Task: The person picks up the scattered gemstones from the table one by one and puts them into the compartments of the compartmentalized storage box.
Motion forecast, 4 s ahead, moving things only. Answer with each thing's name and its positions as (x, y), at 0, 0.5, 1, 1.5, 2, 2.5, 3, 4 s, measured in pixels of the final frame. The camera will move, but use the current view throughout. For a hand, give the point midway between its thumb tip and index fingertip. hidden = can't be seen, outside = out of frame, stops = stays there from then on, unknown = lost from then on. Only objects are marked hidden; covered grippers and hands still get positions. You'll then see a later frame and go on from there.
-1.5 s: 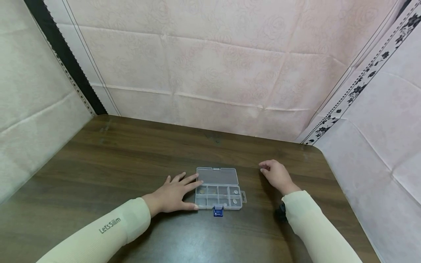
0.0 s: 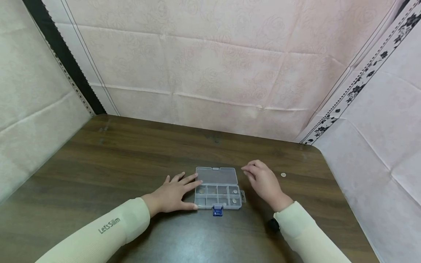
small dark gemstone: (242, 169) (236, 174) (227, 182) (220, 188) (215, 194) (211, 197) (211, 199) hidden
right hand: (242, 172) (236, 177) (227, 185) (220, 192) (214, 197) (211, 199) (210, 200) (207, 194)

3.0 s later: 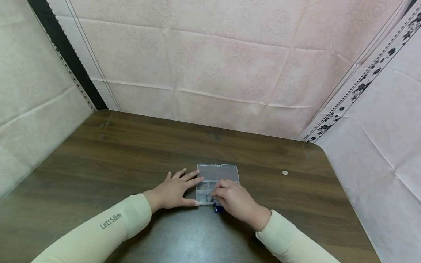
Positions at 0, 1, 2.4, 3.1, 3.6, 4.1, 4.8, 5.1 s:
right hand: (211, 198) (208, 191) (243, 172) (266, 162) (281, 160) (285, 162) (283, 170) (282, 172)

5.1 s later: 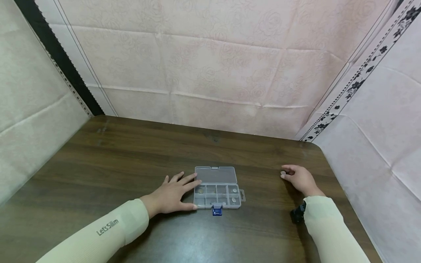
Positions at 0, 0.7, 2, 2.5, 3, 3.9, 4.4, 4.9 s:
right hand: (280, 172) (280, 172) (275, 169) (266, 166) (256, 167) (231, 181) (219, 185) (211, 191)

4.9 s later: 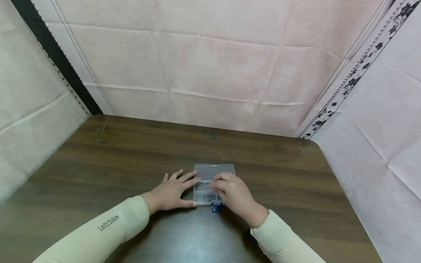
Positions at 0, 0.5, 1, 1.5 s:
right hand: (210, 188) (200, 197) (196, 198) unknown

